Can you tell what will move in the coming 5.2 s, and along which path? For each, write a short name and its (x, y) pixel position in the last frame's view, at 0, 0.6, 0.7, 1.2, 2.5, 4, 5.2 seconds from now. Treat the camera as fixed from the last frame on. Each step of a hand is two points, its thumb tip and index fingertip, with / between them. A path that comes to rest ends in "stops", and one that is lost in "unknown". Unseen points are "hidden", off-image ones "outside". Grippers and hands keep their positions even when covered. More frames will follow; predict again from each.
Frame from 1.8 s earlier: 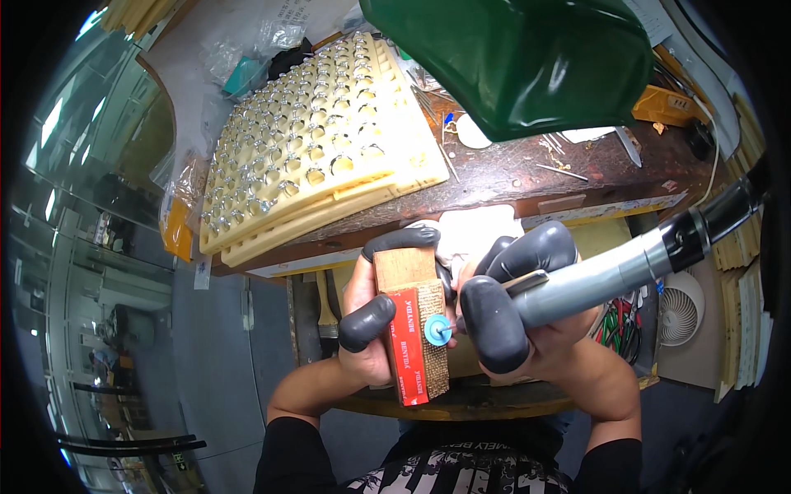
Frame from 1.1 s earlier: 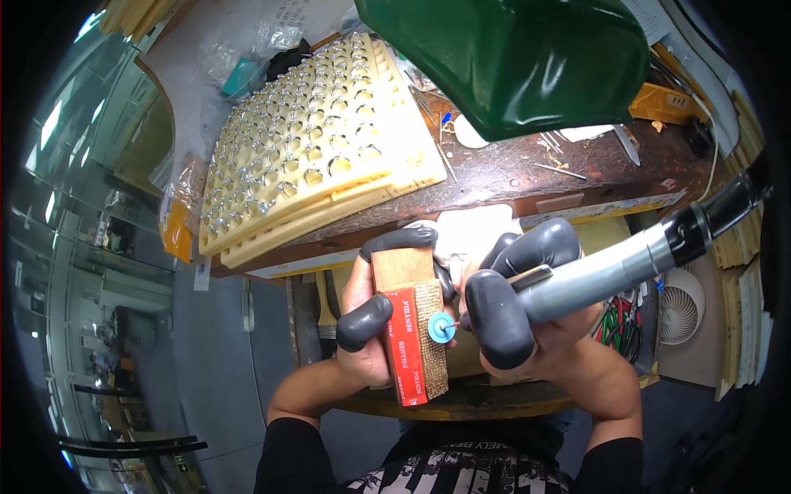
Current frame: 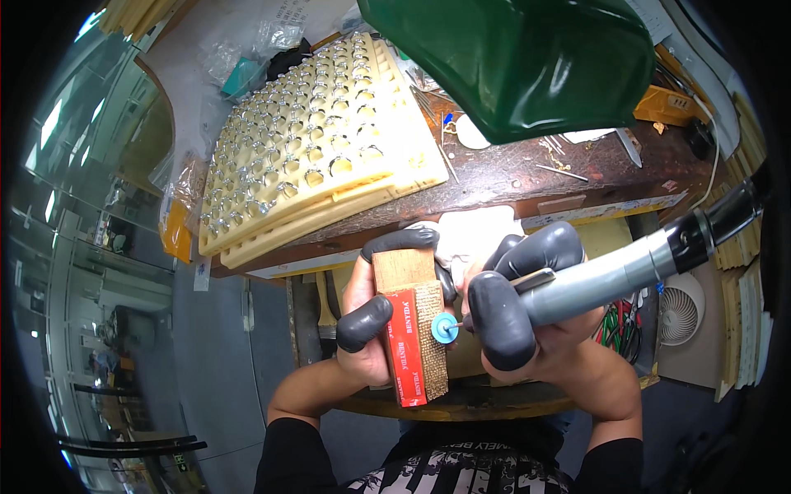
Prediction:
gray rotary handpiece with blue wheel: (606, 278) (610, 278) (607, 278) (610, 283) (605, 280) (598, 288) (598, 294)
right hand: (473, 298)/(489, 267) (475, 299)/(488, 271) (474, 300)/(484, 270) (471, 308)/(491, 272) (474, 291)/(485, 283) (456, 321)/(477, 277) (461, 335)/(467, 283)

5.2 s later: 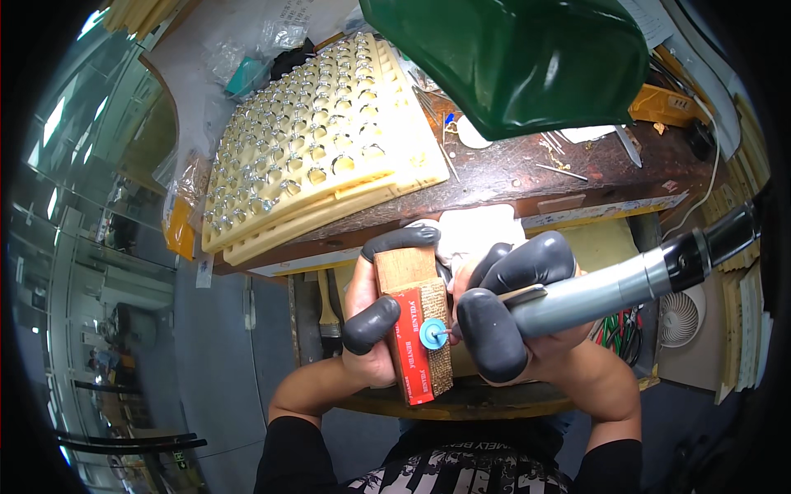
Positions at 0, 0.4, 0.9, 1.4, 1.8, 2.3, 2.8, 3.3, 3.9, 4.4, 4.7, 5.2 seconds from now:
right hand: (461, 332)/(467, 281) (449, 329)/(465, 284) (462, 335)/(468, 288) (480, 343)/(468, 300) (486, 338)/(470, 301) (479, 334)/(465, 305) (475, 333)/(467, 300) (472, 342)/(463, 294) (456, 342)/(460, 292) (448, 336)/(464, 289) (444, 330)/(469, 289) (433, 344)/(470, 290)

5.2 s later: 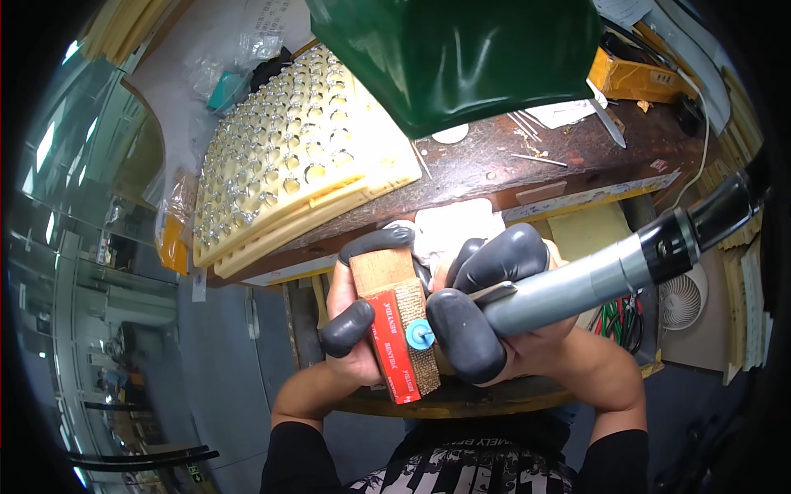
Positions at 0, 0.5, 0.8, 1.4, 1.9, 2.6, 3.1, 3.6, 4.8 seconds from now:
left hand: (361, 302)/(392, 234) (363, 301)/(392, 232) (364, 304)/(389, 231) (364, 289)/(384, 228) (363, 295)/(384, 228) (363, 297)/(388, 231) (355, 299)/(388, 233) (359, 298)/(389, 232) (364, 270)/(392, 231)
right hand: (409, 347)/(435, 291) (407, 341)/(437, 288) (412, 339)/(437, 290) (424, 339)/(447, 294) (427, 331)/(445, 273) (425, 326)/(446, 278) (427, 333)/(447, 284) (431, 321)/(452, 276) (433, 330)/(452, 284)

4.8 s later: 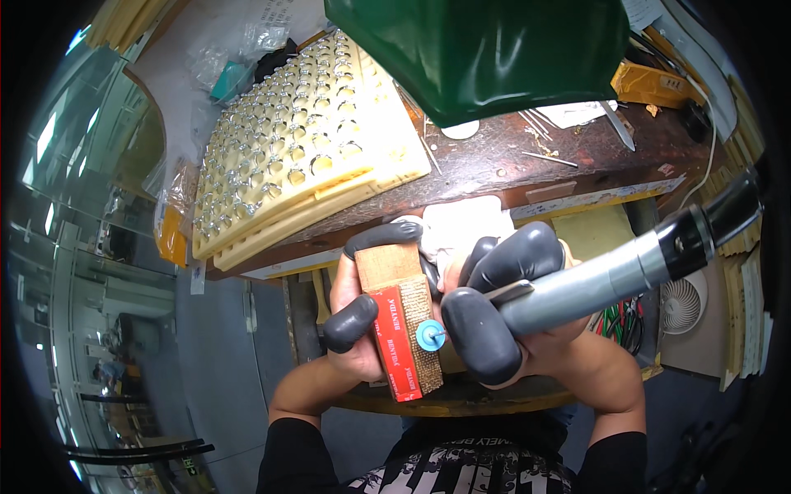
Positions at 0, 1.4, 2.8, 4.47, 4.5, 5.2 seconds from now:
left hand: (370, 265)/(398, 226) (369, 292)/(392, 227) (360, 290)/(394, 225) (368, 291)/(396, 225) (365, 294)/(397, 227) (365, 305)/(404, 229)
right hand: (439, 327)/(461, 281) (425, 328)/(434, 274) (440, 314)/(454, 267) (441, 339)/(462, 284) (437, 339)/(457, 282) (457, 356)/(472, 281)

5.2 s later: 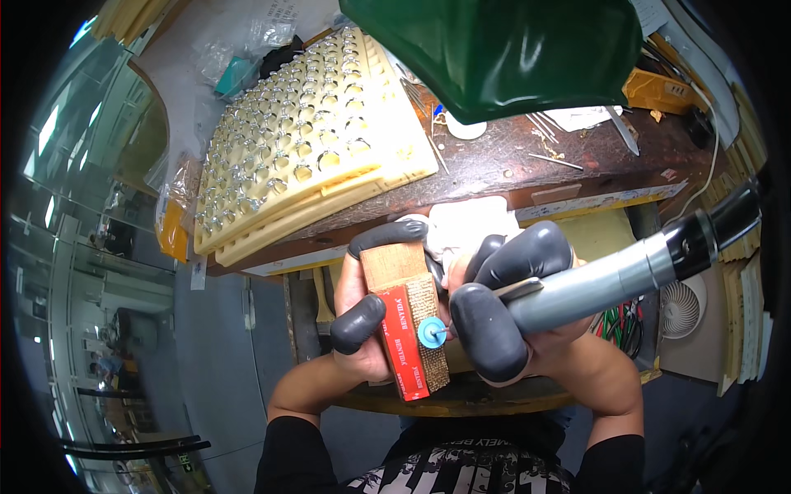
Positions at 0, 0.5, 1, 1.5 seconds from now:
right hand: (461, 355)/(477, 280) (500, 324)/(477, 274) (465, 347)/(478, 282) (431, 330)/(460, 270)

